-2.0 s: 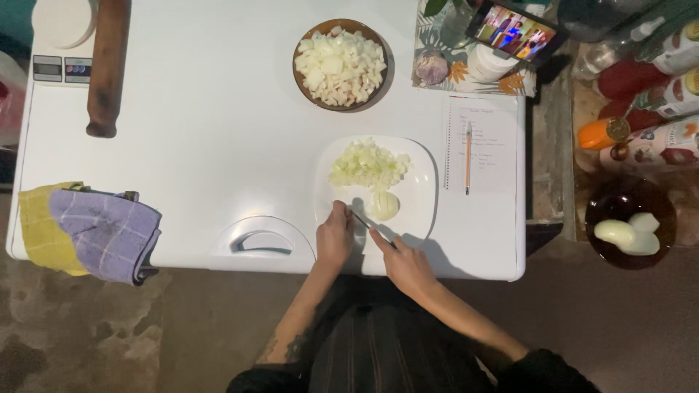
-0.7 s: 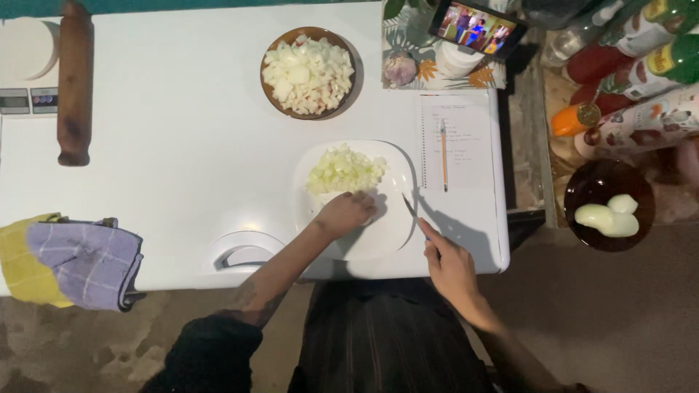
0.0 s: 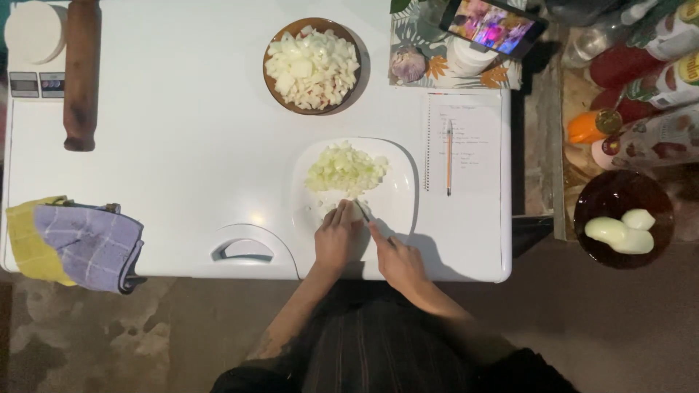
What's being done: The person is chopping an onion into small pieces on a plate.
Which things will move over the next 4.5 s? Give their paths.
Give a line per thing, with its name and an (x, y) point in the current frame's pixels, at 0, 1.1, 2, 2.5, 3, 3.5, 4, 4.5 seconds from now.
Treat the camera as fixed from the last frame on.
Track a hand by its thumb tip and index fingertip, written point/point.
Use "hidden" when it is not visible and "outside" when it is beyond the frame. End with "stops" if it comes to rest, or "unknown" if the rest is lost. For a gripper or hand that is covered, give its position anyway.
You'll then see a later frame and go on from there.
left hand: (357, 219)/(347, 201) (353, 223)/(346, 206) (354, 222)/(343, 209) (351, 221)/(345, 213) (360, 224)/(340, 212) (361, 225)/(344, 213) (352, 223)/(351, 221) (355, 219)/(347, 216)
right hand: (380, 245)/(373, 219) (383, 246)/(372, 222) (381, 246)/(368, 222) (378, 243)/(362, 219) (388, 253)/(372, 229) (384, 247)/(372, 223) (379, 249)/(366, 224) (393, 255)/(379, 230)

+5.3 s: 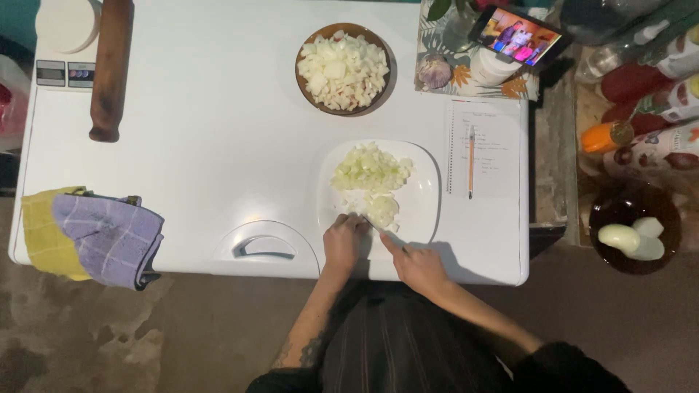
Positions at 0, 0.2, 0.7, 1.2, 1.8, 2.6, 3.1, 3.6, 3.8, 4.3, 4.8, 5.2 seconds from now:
blue-handled knife: (379, 230) (381, 230) (383, 232) (377, 234) (387, 235) (373, 228) (398, 228) (400, 203) (412, 197) (382, 201) (387, 211) (398, 225)
sliced onion piece: (378, 211) (378, 212) (379, 212) (382, 213) (386, 208) (386, 208) (386, 208) (384, 191) hidden hidden hidden hidden
left hand: (365, 225)/(362, 222) (361, 227)/(360, 224) (360, 228)/(357, 229) (360, 227)/(356, 229) (355, 218)/(352, 221) (355, 221)/(353, 222) (345, 212)/(348, 205) (333, 223)/(336, 204) (326, 226)/(330, 206) (323, 227)/(327, 206) (322, 229)/(325, 208) (338, 230)/(336, 201)
right hand: (399, 258)/(385, 233) (400, 258)/(388, 233) (402, 258)/(388, 235) (400, 252)/(385, 232) (412, 254)/(396, 237) (393, 248)/(376, 227) (417, 246)/(409, 230) (409, 212)/(408, 201) (425, 204)/(425, 193) (393, 209)/(394, 201) (397, 220)/(399, 212) (407, 236)/(409, 227)

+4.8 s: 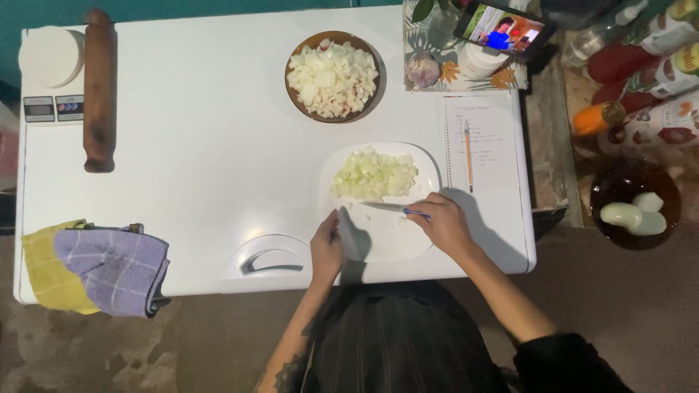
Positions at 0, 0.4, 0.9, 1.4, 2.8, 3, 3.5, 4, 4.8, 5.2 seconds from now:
blue-handled knife: (398, 210) (410, 222) (438, 197) (488, 200) (564, 178) (498, 179) (411, 194) (395, 221) (404, 223) (409, 222)
peeled onion half: (620, 215) (620, 215) (620, 215) (620, 215) (513, 214) (462, 223) (373, 229) (377, 231) (399, 232) (399, 234)
left hand: (333, 233)/(333, 211) (349, 233)/(343, 204) (367, 232)/(364, 203) (391, 208)/(387, 205) (472, 244)/(453, 199) (471, 259)/(462, 211) (382, 235)/(362, 221) (393, 238)/(373, 211) (413, 238)/(394, 211) (415, 241)/(394, 214)
right hand: (409, 218)/(410, 209) (420, 232)/(421, 223) (452, 204)/(453, 198) (500, 211)/(502, 201) (538, 233)/(516, 201) (482, 239)/(463, 205) (413, 213)/(404, 203) (390, 243)/(394, 226) (408, 245)/(412, 230) (411, 247)/(411, 224)

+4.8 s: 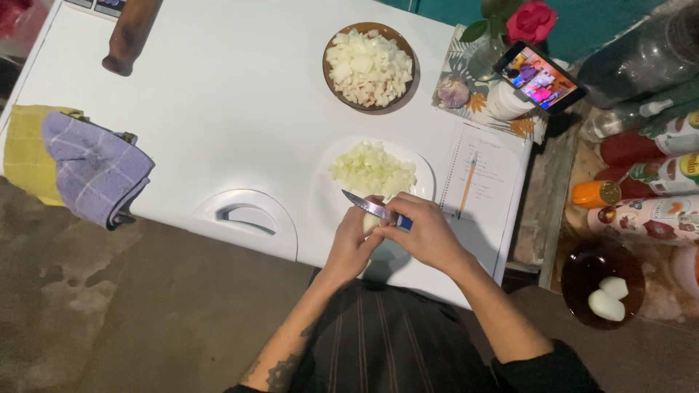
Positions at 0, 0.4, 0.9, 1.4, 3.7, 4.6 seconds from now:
blue-handled knife: (380, 211) (385, 211) (391, 209) (521, 253) hidden (369, 220)
peeled onion half: (372, 222) (372, 223) (373, 221) (369, 219) (351, 214) (355, 216)
left hand: (383, 229)/(375, 200) (384, 233)/(374, 202) (386, 230)/(377, 203) (349, 205)/(376, 202) (367, 215)/(348, 197) (359, 228)/(350, 204)
right hand: (377, 232)/(386, 220) (379, 234)/(386, 213) (384, 227)/(391, 219) (503, 247)/(508, 246) outside/(689, 191) (379, 244)/(372, 222)

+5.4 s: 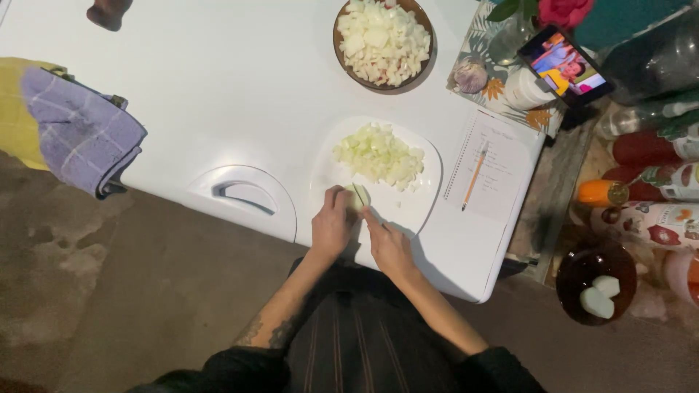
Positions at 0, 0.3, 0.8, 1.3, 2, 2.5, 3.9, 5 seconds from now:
blue-handled knife: (363, 204) (366, 205) (370, 215) (362, 208) (363, 211) (368, 220) (354, 202) (399, 230)
left hand: (357, 214)/(348, 194) (353, 217)/(347, 195) (356, 215)/(345, 194) (355, 217)/(347, 197) (350, 215)/(347, 197) (346, 213)/(346, 194) (349, 212)/(343, 197) (351, 210)/(363, 187)
right hand: (370, 228)/(365, 207) (371, 230)/(366, 208) (371, 236)/(367, 215) (371, 233)/(364, 211) (377, 242)/(364, 211) (368, 233)/(379, 232) (363, 223)/(371, 218) (397, 247)/(407, 250)

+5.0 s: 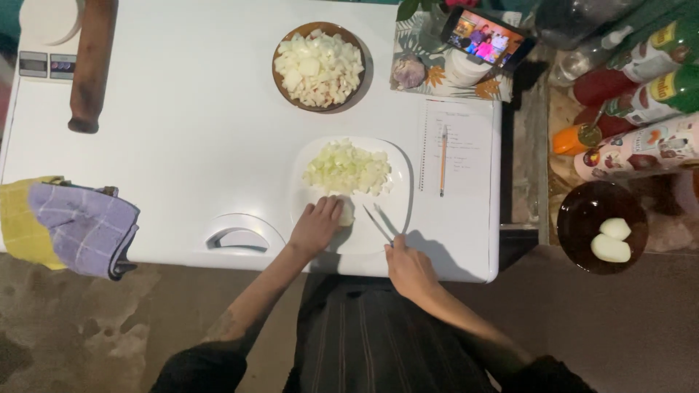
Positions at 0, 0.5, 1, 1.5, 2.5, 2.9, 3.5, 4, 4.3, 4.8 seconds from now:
blue-handled knife: (384, 231) (359, 221) (361, 222) (365, 226) (358, 229) (344, 219) (354, 228) (338, 217) (352, 222) (356, 227)
left hand: (337, 226)/(342, 201) (351, 221)/(332, 204) (350, 224)/(327, 205) (340, 227)/(327, 207) (338, 230)/(325, 211) (332, 227)/(324, 213) (334, 229)/(322, 209) (331, 225)/(323, 209) (335, 224)/(325, 208) (343, 224)/(326, 209)
right hand: (387, 249)/(399, 248) (364, 235)/(374, 230) (366, 236)/(380, 231) (371, 240)/(384, 237) (359, 240)/(372, 234) (357, 235)/(363, 228) (357, 241)/(371, 236) (356, 232)/(359, 224) (367, 239)/(370, 232) (374, 247)/(378, 237)

